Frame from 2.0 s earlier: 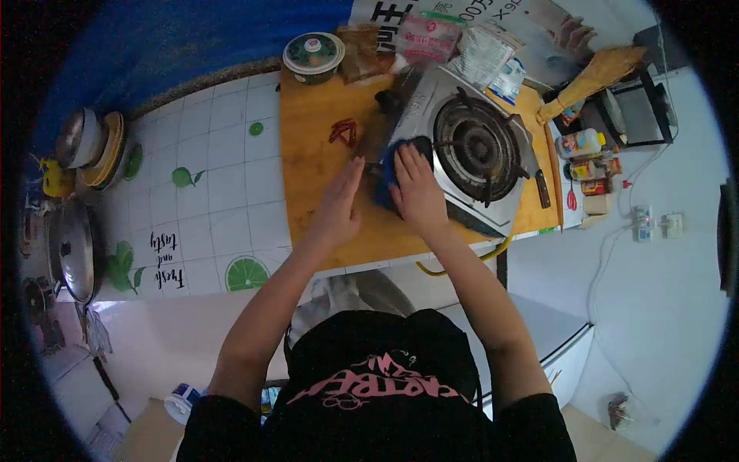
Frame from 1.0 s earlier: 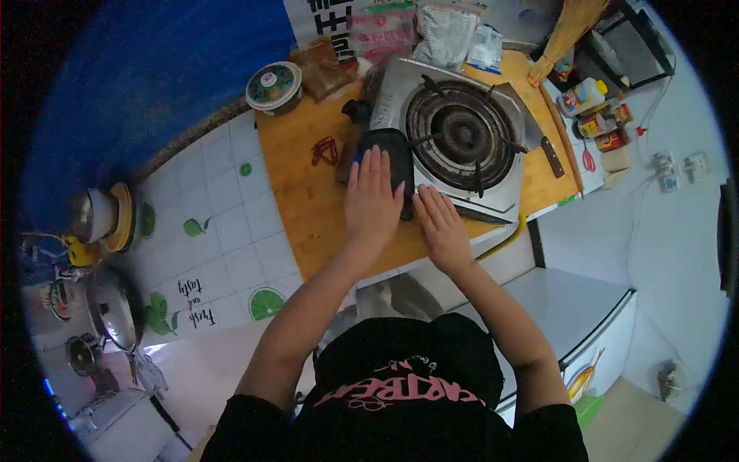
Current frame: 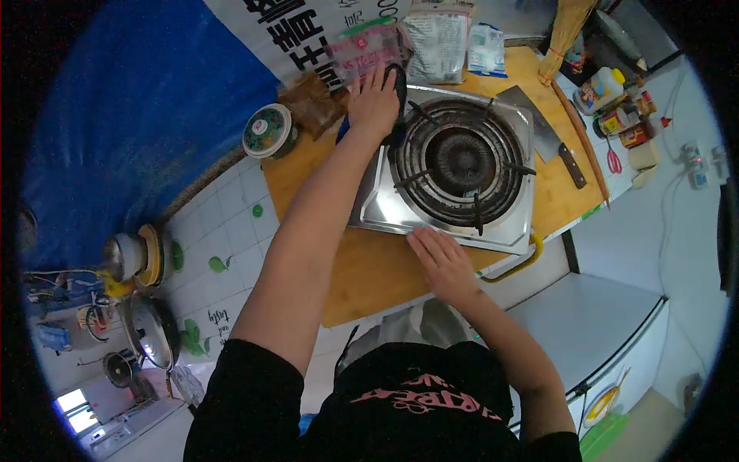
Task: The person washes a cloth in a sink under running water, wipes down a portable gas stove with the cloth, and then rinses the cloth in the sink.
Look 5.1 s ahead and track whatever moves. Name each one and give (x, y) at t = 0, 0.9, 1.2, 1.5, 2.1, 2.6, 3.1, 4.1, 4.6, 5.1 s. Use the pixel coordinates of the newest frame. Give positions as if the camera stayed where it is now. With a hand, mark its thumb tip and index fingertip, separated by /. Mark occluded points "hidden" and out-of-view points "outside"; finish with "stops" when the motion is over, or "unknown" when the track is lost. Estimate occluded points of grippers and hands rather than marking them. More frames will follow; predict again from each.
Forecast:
dark grey and blue cleaning cloth: (383, 104) (382, 138) (389, 92) (375, 139) (334, 229) (346, 202) (346, 223) (354, 240) (352, 221) (360, 233)
left hand: (392, 95)/(390, 73) (386, 144)/(393, 120) (402, 98)/(401, 77) (390, 143)/(388, 115) (346, 235)/(335, 213) (351, 186)/(344, 172) (378, 238)/(370, 211) (330, 243)/(329, 231) (362, 214)/(348, 208) (356, 219)/(344, 212)

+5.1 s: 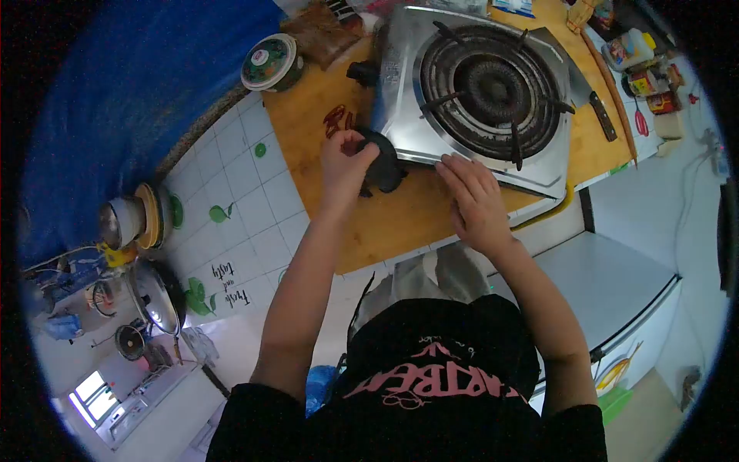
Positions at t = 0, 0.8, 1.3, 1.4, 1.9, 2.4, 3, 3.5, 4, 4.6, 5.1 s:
dark grey and blue cleaning cloth: (379, 164) (404, 181) (390, 173) (391, 174) (394, 175) (395, 173) (388, 158) (403, 180) (388, 187) (399, 190) (422, 194)
left hand: (374, 147)/(360, 140) (390, 192)/(380, 186) (373, 153)/(357, 143) (374, 154)/(358, 142) (376, 155)/(360, 141) (377, 153)/(361, 140) (372, 154)/(357, 141) (352, 163)/(347, 147) (365, 184)/(365, 148) stops
right hand: (458, 202)/(441, 165) (409, 162)/(412, 151) (389, 140)/(401, 137) (388, 140)/(403, 140) (388, 144)/(404, 144) (393, 133)/(402, 127) (378, 119)/(387, 110) (435, 178)/(413, 153) (401, 167)/(383, 140) (417, 168)/(395, 142) (441, 165)/(435, 133)

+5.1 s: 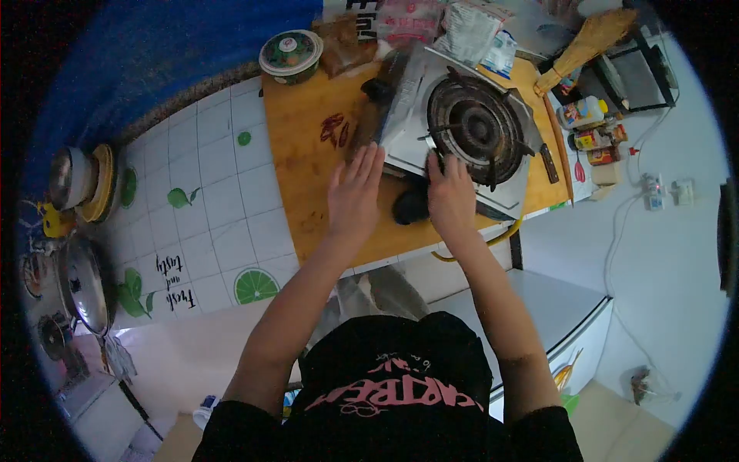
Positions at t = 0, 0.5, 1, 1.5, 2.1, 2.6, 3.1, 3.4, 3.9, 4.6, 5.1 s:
dark grey and blue cleaning cloth: (416, 201) (440, 217) (480, 226) (476, 226) (489, 227) (514, 218) (514, 194) (528, 178) (547, 138) (531, 122) (520, 110)
left hand: (365, 190)/(380, 151) (367, 188)/(381, 151) (366, 188)/(381, 151) (366, 187)/(383, 150) (366, 190)/(384, 150) (368, 194)/(388, 149) (507, 217)/(518, 205) (517, 210)/(528, 198) (525, 203)/(532, 178) stops
right hand: (437, 178)/(437, 152) (466, 215)/(474, 181) (500, 219)/(513, 192) (499, 219)/(504, 191) (505, 228)/(517, 205) (534, 188)/(534, 166) (517, 204)/(520, 187) (528, 165)/(529, 156) (552, 130)/(549, 120) (533, 133)/(533, 121) (526, 117)/(523, 105)

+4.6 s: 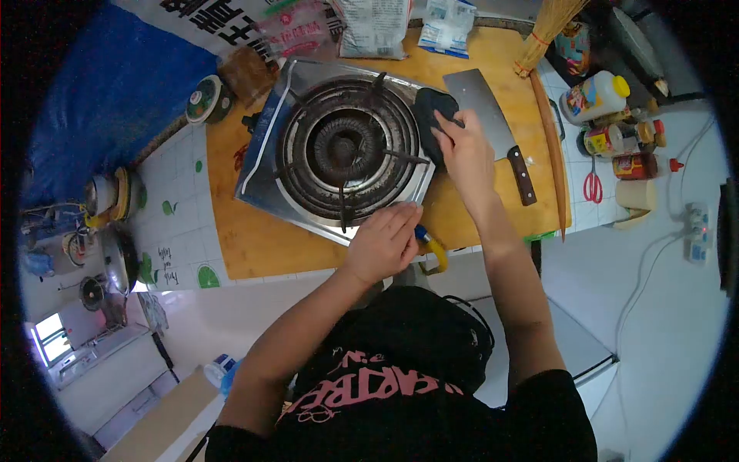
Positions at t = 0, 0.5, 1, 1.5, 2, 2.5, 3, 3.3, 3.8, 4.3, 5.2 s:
dark grey and blue cleaning cloth: (434, 121) (415, 106) (437, 101) (424, 103) (431, 157) (451, 189) (426, 107) (433, 105) (372, 77) (421, 92) (322, 38)
left hand: (410, 236)/(420, 208) (410, 237)/(417, 209) (410, 238)/(417, 210) (408, 238)/(419, 210) (407, 236)/(420, 213) (404, 239)/(412, 221) (405, 241)/(415, 217) (406, 242)/(412, 219) (405, 245)/(410, 220) (409, 248)/(412, 222) (403, 246)/(406, 223)
right hand: (439, 137)/(439, 119) (428, 114)/(421, 97) (439, 102)/(442, 87) (423, 92)/(423, 84) (435, 182)/(434, 166) (475, 179)/(467, 172) (432, 105)/(423, 87) (409, 79)/(407, 69) (354, 76)/(361, 65) (407, 86)/(412, 73) (306, 49)/(309, 30)

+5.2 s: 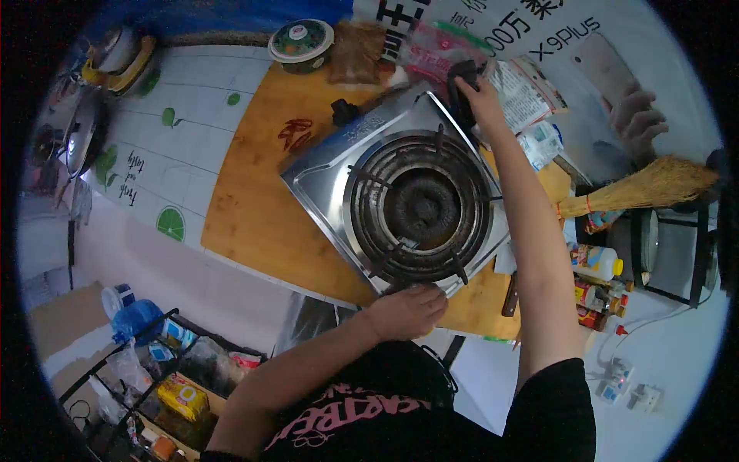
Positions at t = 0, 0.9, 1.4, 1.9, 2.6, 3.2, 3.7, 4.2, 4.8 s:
dark grey and blue cleaning cloth: (462, 92) (453, 136) (417, 114) (418, 111) (495, 167) (459, 131) (506, 202) (513, 240) (465, 284)
left hand: (429, 321)/(442, 304) (430, 319)/(443, 302) (428, 320)/(443, 303) (427, 318)/(442, 303) (430, 319)/(441, 304) (428, 316)/(444, 303) (421, 313)/(446, 302) (426, 312)/(448, 303) (425, 307)/(442, 304)
right hand: (445, 90)/(455, 74) (465, 140)/(458, 126) (422, 106)/(421, 99) (425, 116)/(419, 103) (500, 182)/(486, 169) (473, 157)/(462, 143) (522, 233)/(512, 216) (497, 273)/(494, 252) (448, 316)/(446, 298)

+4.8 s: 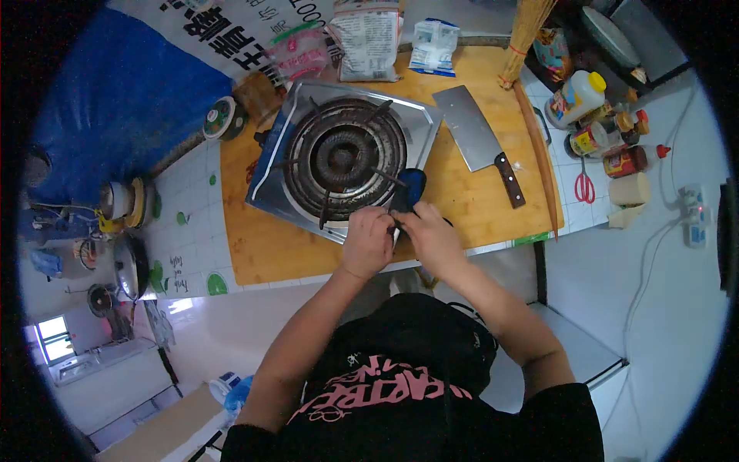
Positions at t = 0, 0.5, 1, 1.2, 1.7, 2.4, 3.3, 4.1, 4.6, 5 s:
dark grey and blue cleaning cloth: (408, 192) (443, 168) (418, 212) (429, 235) (409, 241) (227, 234) (291, 101) (286, 109) (295, 89) (294, 96)
left hand: (386, 232)/(390, 220) (392, 236)/(391, 221) (391, 236)/(389, 221) (395, 240)/(391, 221) (290, 248)/(285, 240) (233, 248)/(231, 215) (299, 116)/(299, 89) (286, 120)/(293, 99) (297, 92)/(297, 82) (297, 93)/(290, 88)
right hand: (411, 229)/(399, 214) (456, 147)/(451, 144) (404, 220)/(406, 198) (391, 251)/(389, 236) (375, 262)/(373, 254) (227, 233)/(228, 219) (381, 255)/(406, 232) stops

